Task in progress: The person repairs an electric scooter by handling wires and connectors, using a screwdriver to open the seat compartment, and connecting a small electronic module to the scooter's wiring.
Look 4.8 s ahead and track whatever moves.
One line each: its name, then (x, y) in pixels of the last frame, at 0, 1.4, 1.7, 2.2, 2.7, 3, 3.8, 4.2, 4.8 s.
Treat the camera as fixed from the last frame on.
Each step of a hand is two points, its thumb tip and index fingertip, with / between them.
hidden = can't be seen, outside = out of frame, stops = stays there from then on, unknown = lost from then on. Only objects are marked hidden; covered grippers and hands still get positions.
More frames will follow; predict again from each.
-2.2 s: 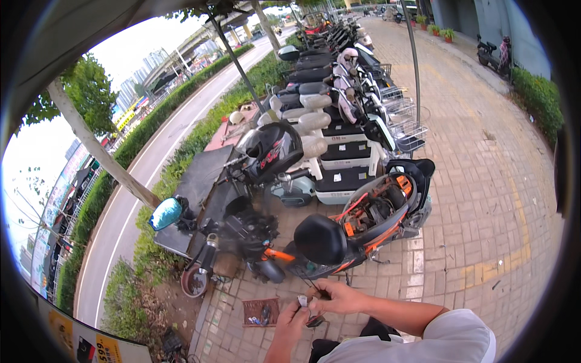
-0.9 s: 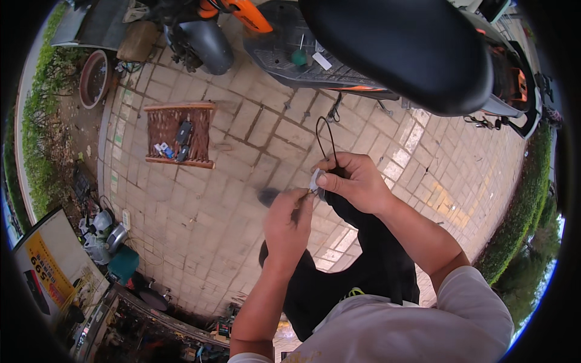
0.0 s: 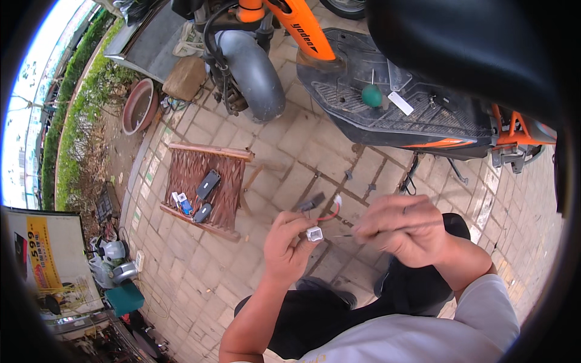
small black electronic module with wires and white connectors: (313, 202) (332, 233) (332, 234) (343, 219) (327, 213) (337, 218) (343, 232) (342, 247) (331, 207)
blue and white tag: (400, 103) (400, 103) (400, 103) (396, 115) (346, 204) (340, 209) (340, 220) (336, 224) (344, 216)
thin pick tool with black wire loop: (399, 227) (400, 220) (415, 146) (397, 179) (373, 216) (356, 238) (359, 236) (350, 241) (345, 243)
left hand: (324, 234)/(315, 221) (330, 233)/(323, 227) (327, 234)/(322, 224) (307, 209)/(314, 204) (311, 218)/(313, 185) (327, 225)/(324, 190) (321, 236)/(340, 201) (323, 233)/(336, 205) (330, 222)/(328, 221)
right hand: (369, 244)/(358, 231) (351, 239)/(344, 231) (404, 144)/(395, 140) (401, 129)/(403, 117) (360, 209)/(357, 201) (357, 212)/(350, 205) (363, 216)/(349, 212) (353, 226)/(340, 220) (350, 220)/(341, 214)

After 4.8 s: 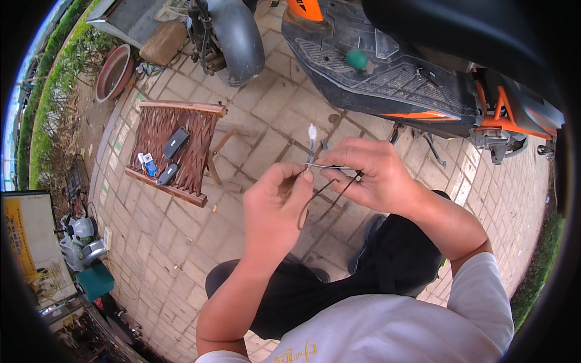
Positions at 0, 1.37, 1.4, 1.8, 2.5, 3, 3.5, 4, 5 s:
small black electronic module with wires and white connectors: (311, 159) (320, 212) (316, 212) (332, 214) (317, 189) (292, 144) (315, 204) (321, 154) (326, 202)
blue and white tag: (327, 167) (315, 173) (314, 174) (312, 176) (319, 170) (312, 179) (324, 179) (313, 179) (333, 175)
thin pick tool with black wire loop: (327, 200) (330, 224) (329, 224) (328, 232) (325, 229) (306, 230) (301, 222) (297, 213) (342, 158)
left hand: (310, 175)/(308, 176) (308, 179)/(307, 180) (307, 181)/(306, 182) (303, 180)/(301, 179) (299, 175)/(302, 163) (289, 166)/(302, 158) (290, 164)/(297, 165) (297, 164)/(305, 165) (301, 168)/(316, 171)
right hand: (333, 174)/(324, 165) (333, 175)/(319, 167) (333, 176)/(319, 169) (348, 181)/(321, 170) (340, 181)/(324, 162) (325, 189)/(317, 170) (330, 189)/(327, 184) (328, 190)/(324, 178) (325, 188)/(317, 179)

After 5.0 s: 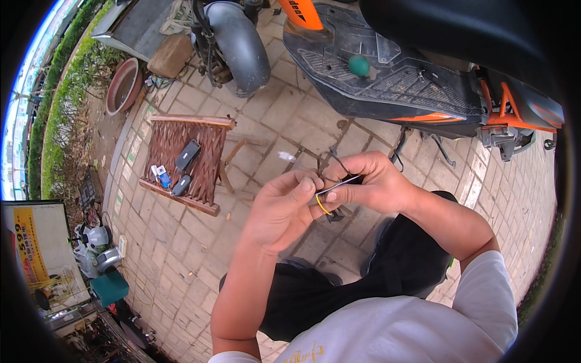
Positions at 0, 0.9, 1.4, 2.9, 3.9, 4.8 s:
small black electronic module with wires and white connectors: (330, 211) (326, 205) (301, 166) (303, 190) (260, 190) (309, 177)
blue and white tag: (334, 186) (320, 197) (322, 211) (326, 179) (328, 180) (339, 240)
thin pick tool with black wire loop: (345, 168) (308, 232) (311, 248) (315, 206) (324, 219) (316, 181)
left hand: (305, 179)/(320, 181) (304, 177)/(315, 182) (315, 191)/(316, 199) (322, 184)/(317, 188) (316, 181)/(320, 177) (325, 215)/(334, 210)
right hand: (329, 197)/(322, 189) (339, 195)/(330, 188) (351, 216)/(339, 198) (338, 183)/(329, 174) (344, 183)/(330, 175) (374, 157)/(357, 150)

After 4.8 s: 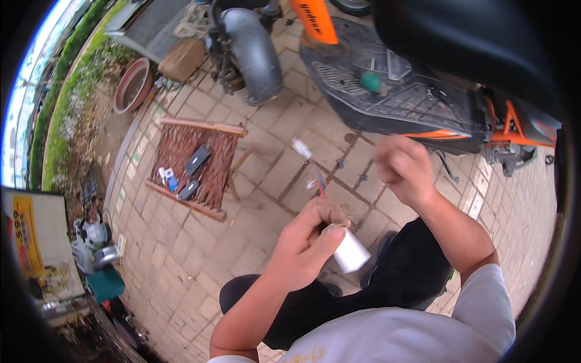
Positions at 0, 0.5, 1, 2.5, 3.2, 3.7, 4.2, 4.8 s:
small black electronic module with wires and white connectors: (322, 189) (312, 221) (315, 257) (344, 198) (342, 180) (332, 184) (334, 187) (341, 184)
blue and white tag: (349, 250) (338, 275) (360, 305) (342, 236) hidden hidden hidden hidden
thin pick tool with black wire loop: (326, 193) (323, 177) (300, 233) (366, 135) (378, 129) (382, 134) (381, 131) (376, 121)
left hand: (336, 226)/(344, 221) (353, 257)/(357, 255) (380, 289)/(383, 287) (348, 202)/(349, 198) (336, 199)/(335, 193) (329, 192)/(330, 192) (332, 195)/(334, 193) (330, 194)/(330, 187)
right hand: (385, 172)/(368, 164) (318, 175)/(311, 196) (299, 218)/(293, 237) (352, 176)/(337, 183) (355, 153)/(351, 165) (351, 166)/(346, 161) (347, 173)/(346, 168) (352, 167)/(354, 156)

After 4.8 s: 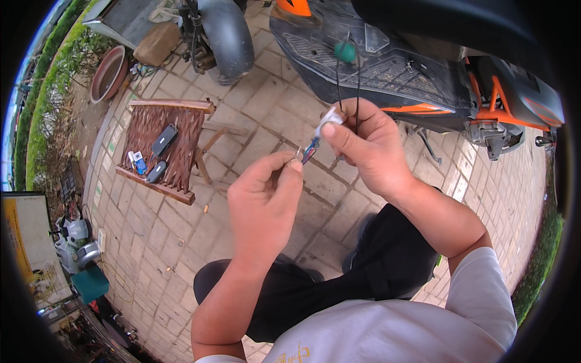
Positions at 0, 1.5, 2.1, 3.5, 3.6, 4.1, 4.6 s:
small black electronic module with wires and white connectors: (310, 152) (316, 152) (311, 157) (298, 163) (311, 167) (301, 195) (327, 157)
blue and white tag: hidden hidden hidden hidden (305, 188) (297, 215) (311, 172)
thin pick tool with black wire loop: (348, 80) (343, 70) (328, 81) (298, 119) (298, 115) hidden hidden
left hand: (298, 163)/(298, 156) (307, 176)/(307, 167) (305, 171)/(304, 167) (306, 167)/(299, 160) (301, 166)/(297, 168) (293, 170)/(301, 174) (269, 148)/(269, 134)
right hand: (322, 131)/(324, 120) (336, 113)/(320, 114) (322, 123)/(305, 130) (307, 154)/(298, 142) (318, 143)/(312, 129) (338, 106)/(341, 94) (333, 115)/(320, 128)

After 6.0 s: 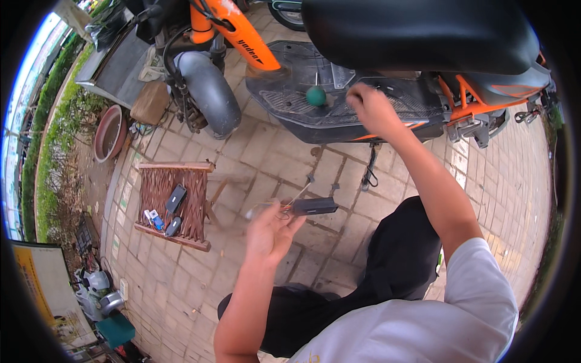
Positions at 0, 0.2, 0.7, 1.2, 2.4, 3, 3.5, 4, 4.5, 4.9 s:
small black electronic module with wires and white connectors: (314, 206) (311, 200) (321, 199) (310, 210) (297, 215) (557, 167) hidden hidden hidden hidden
blue and white tag: (257, 211) (294, 186) (302, 197) (310, 265) (329, 252) hidden hidden hidden hidden hidden
left hand: (276, 203)/(281, 203) (275, 198)/(287, 201) (311, 212)/(288, 193) (304, 211)/(308, 191) (279, 205)/(284, 199) (548, 117)/(547, 137) unknown
right hand: (350, 104)/(351, 104) (321, 172)/(322, 167) (324, 171)/(330, 164) (321, 176)/(316, 172) (306, 117)/(305, 100) unknown

